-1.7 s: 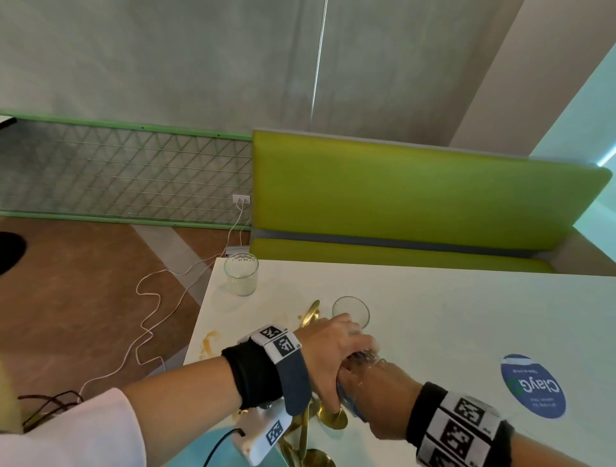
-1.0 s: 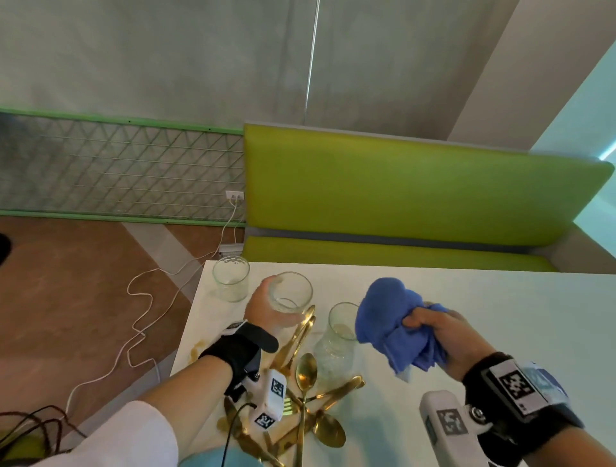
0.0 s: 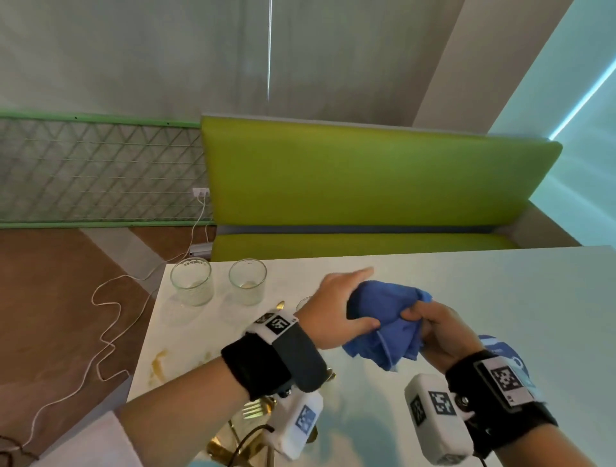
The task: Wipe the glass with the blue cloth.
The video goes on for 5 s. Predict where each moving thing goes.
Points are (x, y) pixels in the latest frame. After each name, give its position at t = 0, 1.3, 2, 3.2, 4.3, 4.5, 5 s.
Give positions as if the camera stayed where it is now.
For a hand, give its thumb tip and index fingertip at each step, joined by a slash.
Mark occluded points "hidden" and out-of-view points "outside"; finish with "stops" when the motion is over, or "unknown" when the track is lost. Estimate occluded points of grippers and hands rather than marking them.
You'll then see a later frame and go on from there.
blue cloth: (387, 320) (389, 334) (352, 377) (330, 393) (320, 325) (316, 325) (280, 362)
clear drinking glass: (304, 305) (347, 329) (346, 389) (325, 389) (197, 324) (202, 321) (254, 352)
left hand: (376, 318)/(367, 270) (350, 354)/(351, 294) (340, 426)/(373, 354) (314, 415)/(340, 358) (220, 346)/(189, 312) (218, 345)/(194, 307) (268, 381)/(275, 330)
right hand: (401, 316)/(383, 309) (391, 299)/(393, 326) outside/(334, 408) (312, 383)/(299, 386) (330, 341)/(332, 335) (325, 330)/(321, 335) (299, 440)/(273, 392)

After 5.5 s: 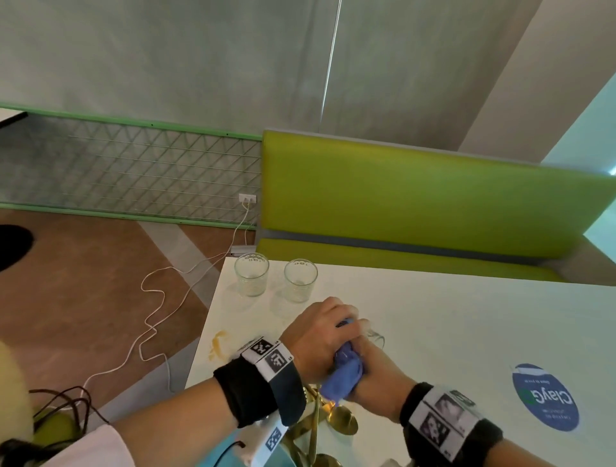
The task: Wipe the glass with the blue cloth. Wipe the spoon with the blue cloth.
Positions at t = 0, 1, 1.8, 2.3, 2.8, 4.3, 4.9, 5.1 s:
blue cloth: (344, 371) (343, 321) (366, 328) (410, 386) outside (384, 397) (399, 378) (389, 389)
clear drinking glass: (358, 342) (299, 313) (250, 299) stops
gold spoon: (315, 424) (315, 424) (315, 424) (315, 424) (356, 450) outside outside outside
left hand: (350, 355)/(367, 325) (315, 332)/(302, 290) (269, 316)/(237, 295) (321, 397)/(313, 391) (322, 426)/(303, 415) (363, 454)/(369, 462) outside (362, 456)/outside
right hand: (327, 376)/(318, 355) (342, 348)/(350, 339) (363, 349)/(364, 340) (422, 374)/(405, 366) (486, 431)/(481, 455) (397, 389)/(386, 389) (395, 363)/(402, 386) (375, 383)/(378, 399)

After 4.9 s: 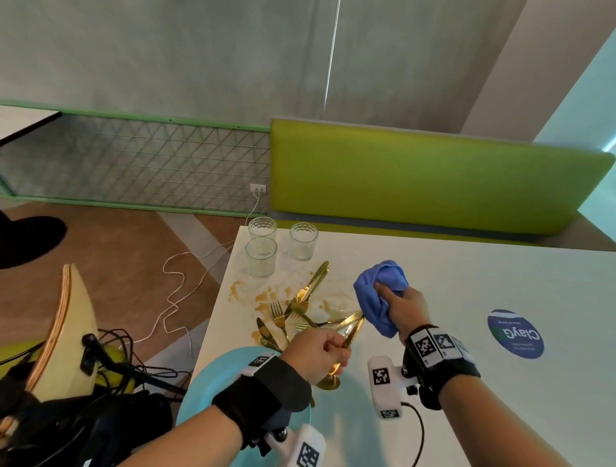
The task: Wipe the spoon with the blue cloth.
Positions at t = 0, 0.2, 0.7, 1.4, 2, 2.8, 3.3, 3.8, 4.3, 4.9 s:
blue cloth: (377, 294) (370, 302) (351, 316) (347, 382) (416, 398) (446, 409) (436, 395) (436, 377) (379, 322) (375, 288)
gold spoon: (356, 327) (353, 325) (361, 284) (344, 331) (348, 378) (372, 414) stops
gold spoon: (325, 380) (325, 380) (325, 380) (325, 380) (325, 380) (325, 380) (325, 380) (327, 328) (351, 339) (347, 311)
left hand: (348, 350)/(350, 349) (346, 343)/(350, 347) (340, 335)/(346, 344) (345, 331)/(347, 335) (347, 365)/(348, 369) (370, 396)/(358, 396) (312, 364)/(307, 353) (340, 329)/(336, 328) (355, 325)/(355, 325) (335, 326)/(340, 340)
right hand: (375, 284)/(379, 298) (359, 298)/(361, 309) (346, 310)/(349, 318) (338, 374)/(344, 376) (410, 396)/(417, 406) (438, 405)/(451, 421) (429, 388)/(439, 401) (431, 367)/(434, 381) (363, 310)/(367, 309) (367, 274)/(368, 277)

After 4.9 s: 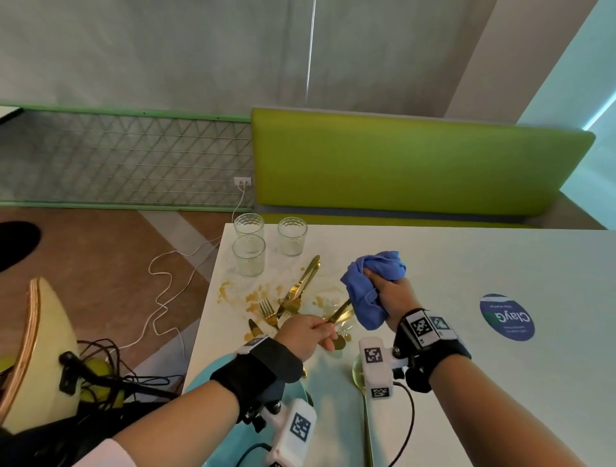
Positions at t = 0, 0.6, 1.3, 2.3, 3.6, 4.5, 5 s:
blue cloth: (370, 284) (351, 303) (350, 334) (419, 290) (398, 288) (384, 339) (452, 342)
gold spoon: (342, 310) (348, 286) (343, 291) (341, 291) (385, 311) (379, 286) (372, 322)
left hand: (330, 326)/(336, 340) (349, 327)/(346, 338) (344, 288)/(349, 292) (337, 271)/(344, 277) (380, 296)/(390, 303) (374, 286)/(379, 276) (368, 308)/(374, 312)
right hand: (361, 270)/(362, 273) (341, 286)/(340, 296) (332, 322)/(339, 324) (413, 280)/(409, 271) (391, 257)/(399, 277) (370, 313)/(378, 319) (467, 325)/(459, 318)

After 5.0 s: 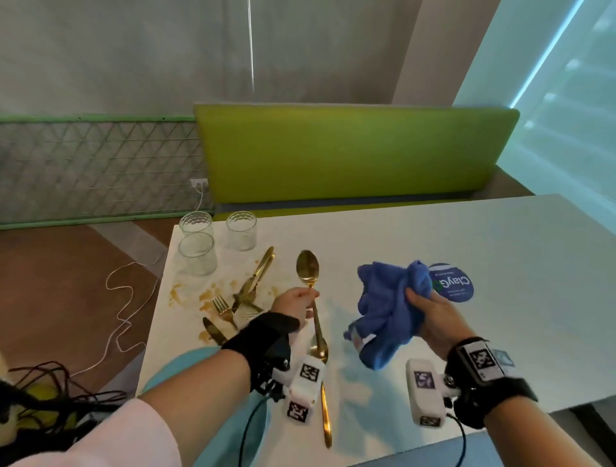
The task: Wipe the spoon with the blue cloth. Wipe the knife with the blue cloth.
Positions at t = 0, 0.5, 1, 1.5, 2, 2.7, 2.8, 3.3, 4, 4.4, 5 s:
blue cloth: (389, 308) (425, 325) (415, 313) (391, 301) (404, 313) (385, 305) (369, 292) (316, 280) (329, 307) (344, 280) (355, 328)
gold spoon: (313, 300) (338, 380) stops
gold knife: (273, 320) (273, 320) (273, 320) (273, 320) (273, 322) (291, 254) (288, 256) (299, 312) (311, 281) (338, 271) (345, 278)
left hand: (312, 288)/(319, 292) (341, 369)/(334, 370) (324, 340)/(319, 340) (282, 300)/(289, 300) (287, 311)/(292, 311) (293, 265)/(290, 261) (296, 266)/(291, 262) (315, 321)/(306, 318) (309, 295)/(312, 293) (326, 314)/(325, 320) (329, 303)/(330, 312)
right hand: (400, 291)/(393, 285) (436, 298)/(427, 295) (426, 289)/(417, 285) (401, 283)/(393, 278) (416, 298)/(408, 290) (414, 277)/(392, 279) (396, 262)/(375, 267) (314, 274)/(319, 269) (325, 274)/(315, 285) (347, 256)/(343, 261) (339, 304)/(343, 308)

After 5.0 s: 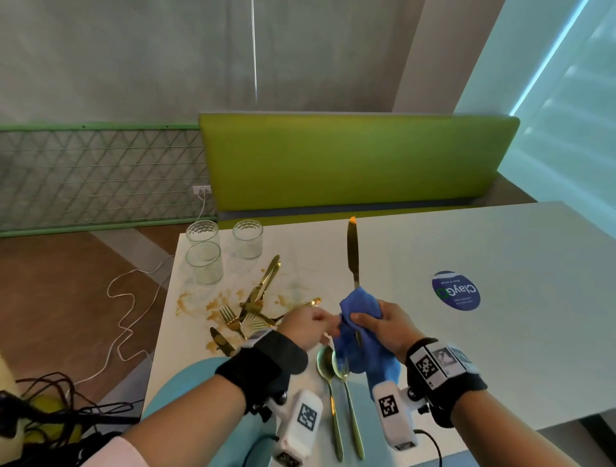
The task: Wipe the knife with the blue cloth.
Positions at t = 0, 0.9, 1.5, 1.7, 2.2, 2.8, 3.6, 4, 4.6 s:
blue cloth: (366, 339) (451, 327) (452, 335) (434, 326) (400, 320) (396, 310) (292, 281) (285, 280) (287, 301)
gold knife: (357, 289) (379, 348) (385, 381) stops
gold spoon: (286, 322) (286, 322) (286, 322) (286, 322) (286, 322) (288, 293) (269, 301) (254, 305) (274, 262)
left hand: (340, 314)/(341, 323) (380, 351)/(382, 359) (389, 388)/(376, 384) (359, 327)/(349, 331) (282, 312)/(283, 316) (295, 292)/(292, 289) (282, 303)/(278, 300) (274, 300)/(269, 305) (286, 308)/(284, 314)
right hand: (350, 315)/(353, 318) (439, 303)/(442, 304) (441, 312)/(447, 315) (425, 301)/(430, 305) (393, 290)/(397, 293) (399, 276)/(395, 284) (287, 265)/(296, 252) (279, 257)/(282, 258) (277, 285)/(279, 277)

